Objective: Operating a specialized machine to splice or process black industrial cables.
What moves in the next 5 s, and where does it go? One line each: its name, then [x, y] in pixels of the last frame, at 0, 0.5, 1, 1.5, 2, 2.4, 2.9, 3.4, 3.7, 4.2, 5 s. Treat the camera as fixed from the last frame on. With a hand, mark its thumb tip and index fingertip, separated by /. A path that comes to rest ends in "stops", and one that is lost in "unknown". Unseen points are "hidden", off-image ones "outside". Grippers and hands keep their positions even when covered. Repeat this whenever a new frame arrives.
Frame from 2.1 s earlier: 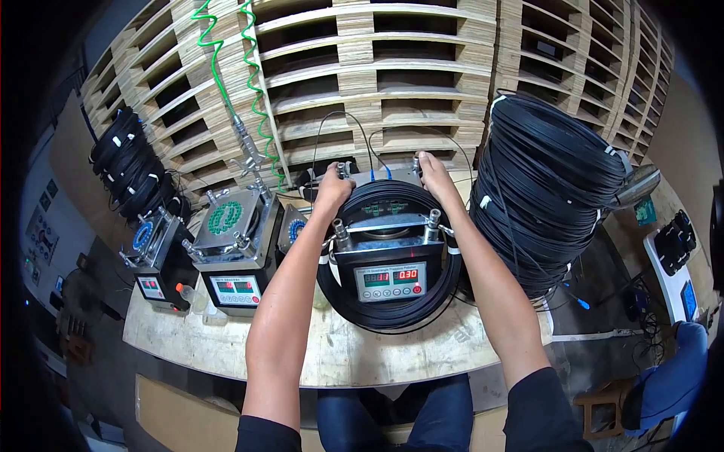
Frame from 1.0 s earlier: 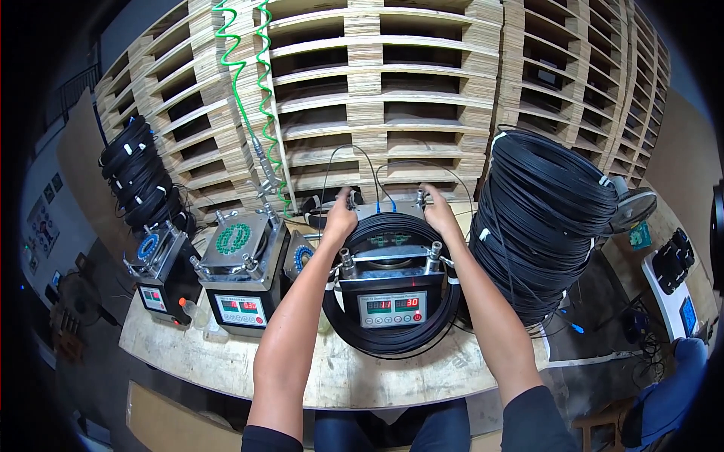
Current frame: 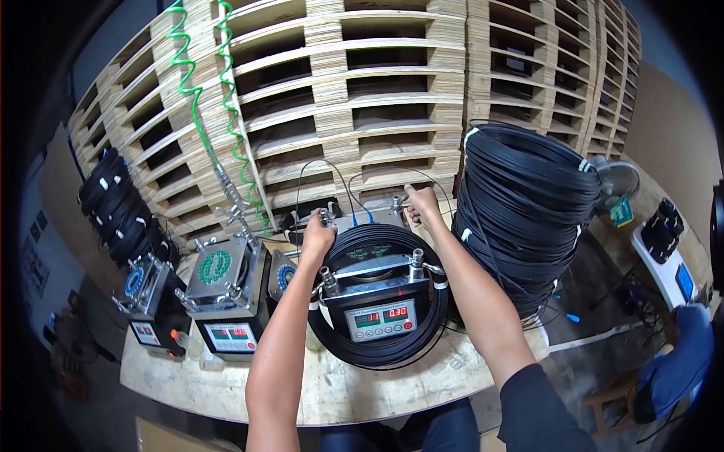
left hand: [335, 228]/[317, 208] [327, 232]/[311, 210] [328, 229]/[314, 209] [325, 229]/[310, 208] [322, 216]/[315, 213] [321, 206]/[318, 212] [326, 196]/[348, 205] [342, 220]/[334, 208] [325, 290]/[315, 273] [349, 290]/[338, 288] [343, 286]/[315, 251]
right hand: [402, 185]/[404, 197] [396, 190]/[396, 194] [397, 194]/[398, 191] [376, 199]/[369, 192] [402, 213]/[399, 198] [403, 216]/[399, 203] [407, 212]/[402, 197] [408, 210]/[404, 197] [409, 210]/[407, 195] [418, 233]/[419, 211] [431, 268]/[437, 271]

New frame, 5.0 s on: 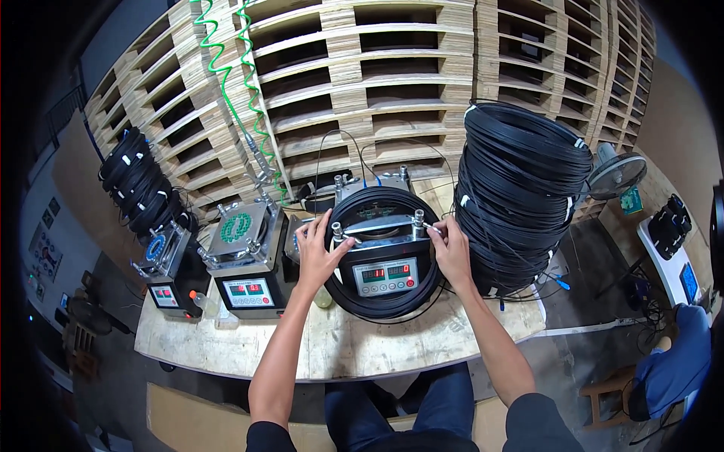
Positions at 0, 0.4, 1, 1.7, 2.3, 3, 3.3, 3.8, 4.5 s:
left hand: [354, 243]/[330, 212] [355, 240]/[329, 212] [350, 240]/[330, 213] [365, 192]/[365, 184] [375, 188]/[367, 186] [366, 150]/[379, 151] [373, 150]/[381, 149] [300, 197]/[306, 173] [306, 240]/[310, 213]
right hand: [433, 229]/[439, 233] [426, 237]/[432, 236] [396, 188]/[401, 189] [378, 189]/[380, 181] [386, 179]/[395, 178] [383, 168]/[379, 158] [376, 155]/[384, 158] [434, 127]/[447, 134] [449, 203]/[427, 172]

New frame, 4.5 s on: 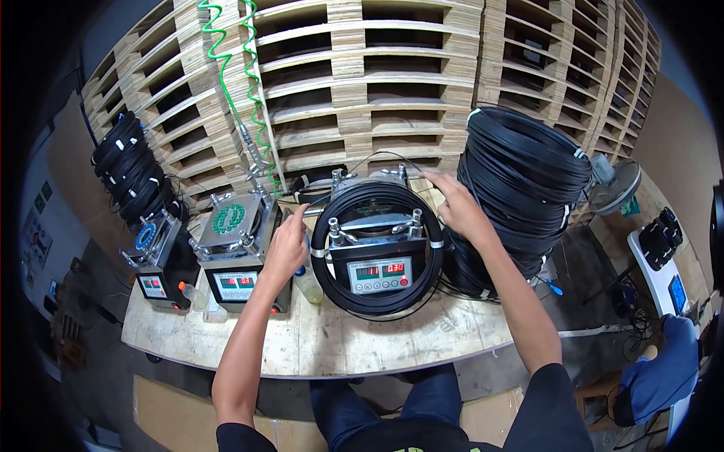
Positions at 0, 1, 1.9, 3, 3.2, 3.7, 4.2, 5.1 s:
black cable coil with blue connectors: [378, 249] [373, 234] [382, 375] [379, 361] stops
square metal fixture plate with green slots: [373, 205] [373, 205] [373, 205] [367, 202] [368, 176] [344, 169] [339, 175] [332, 169]
left hand: [300, 236]/[306, 208] [316, 231]/[305, 198] [335, 375]/[327, 351] [342, 208]/[335, 193] [347, 203]/[335, 177] [333, 199]/[331, 199] [335, 200]/[331, 201] [322, 207]/[325, 198]
right hand: [446, 205]/[427, 173] [442, 211]/[446, 192] [428, 363]/[433, 343] [392, 186]/[397, 193] [397, 159]/[401, 166] [361, 138]/[368, 145] [352, 138]/[357, 152] [349, 130]/[353, 139]

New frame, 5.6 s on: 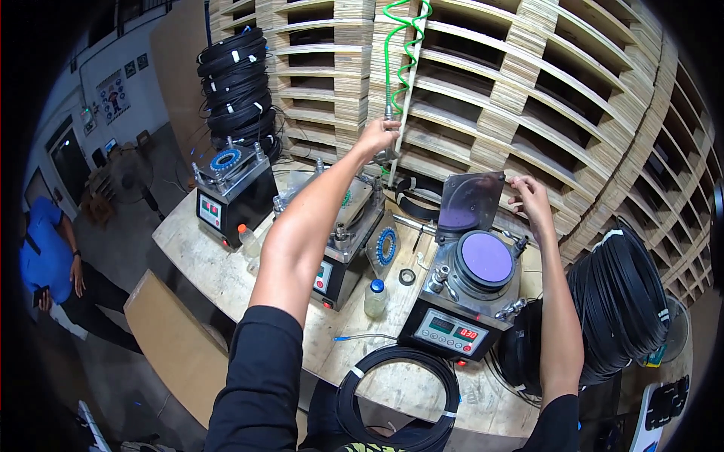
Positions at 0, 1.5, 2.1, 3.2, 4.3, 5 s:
purple polishing disc: [486, 258] [486, 258] [486, 258] [486, 258] [494, 258] [489, 234]
metal spray gun on green hose: [387, 138] [540, 289] [537, 285] [539, 239] [578, 300] [584, 305]
left hand: [401, 134]/[403, 126] [441, 222]/[445, 224] [438, 240]/[448, 222] [443, 234]/[448, 223] [486, 275]/[489, 248] [479, 247]/[498, 224]
right hand: [518, 176]/[511, 181] [511, 277]/[508, 268] [508, 272]/[504, 267] [518, 222]/[515, 219] [545, 290]/[542, 284] [545, 290]/[543, 284]

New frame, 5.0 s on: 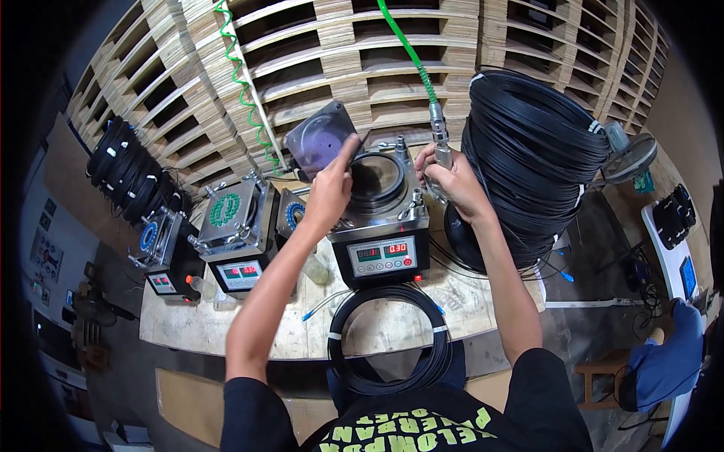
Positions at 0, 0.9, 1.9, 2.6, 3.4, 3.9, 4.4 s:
purple polishing disc: [348, 157] [331, 152] [372, 175] stops
metal spray gun on green hose: [442, 158] [419, 141] [443, 137] [406, 140] [345, 144] [249, 112] [259, 145]
left hand: [349, 173]/[352, 144] [334, 170]/[329, 153] [365, 197]/[377, 181] [360, 129]/[364, 116] [319, 110]/[330, 101] [243, 85]/[238, 83] [245, 120]/[237, 114]
right hand: [426, 171]/[420, 167] [404, 150]/[401, 147] [426, 142]/[422, 134] [393, 155]/[385, 152] [351, 164]/[346, 155] [406, 156]/[399, 151] [415, 160]/[405, 150]

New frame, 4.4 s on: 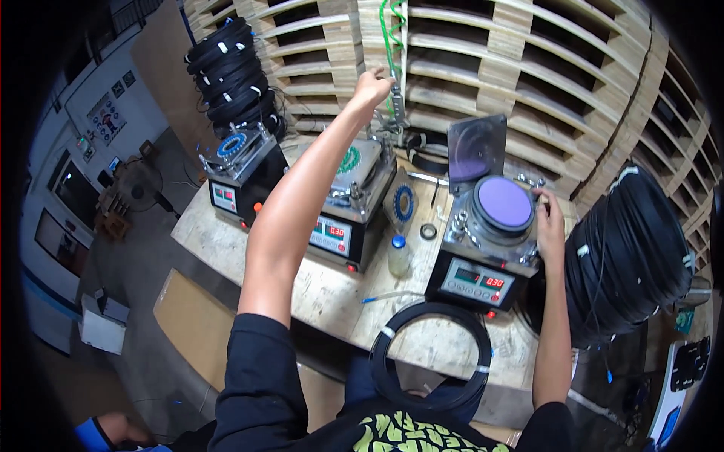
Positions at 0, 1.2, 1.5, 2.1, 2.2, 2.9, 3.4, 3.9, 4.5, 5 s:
clear plastic bottle with blue cap: [398, 257] [536, 172] [534, 208] [515, 192] [507, 183] [508, 186] [531, 209] [525, 176] [402, 246] [410, 249]
left hand: [398, 80]/[388, 70] [526, 177]/[519, 150] [461, 167]/[458, 165] [454, 187]/[453, 170] [450, 188]/[449, 170] [452, 188]/[450, 169] [452, 185]/[449, 167] [522, 174]/[506, 140] [411, 246]/[392, 233] [447, 185]/[438, 168]
right hand: [544, 206]/[540, 192] [522, 192]/[532, 159] [537, 224]/[542, 189] [515, 204]/[518, 186] [509, 194]/[510, 175] [507, 197]/[509, 177] [523, 220]/[532, 202] [519, 198]/[530, 162] [539, 222]/[546, 203] [537, 223]/[541, 209]

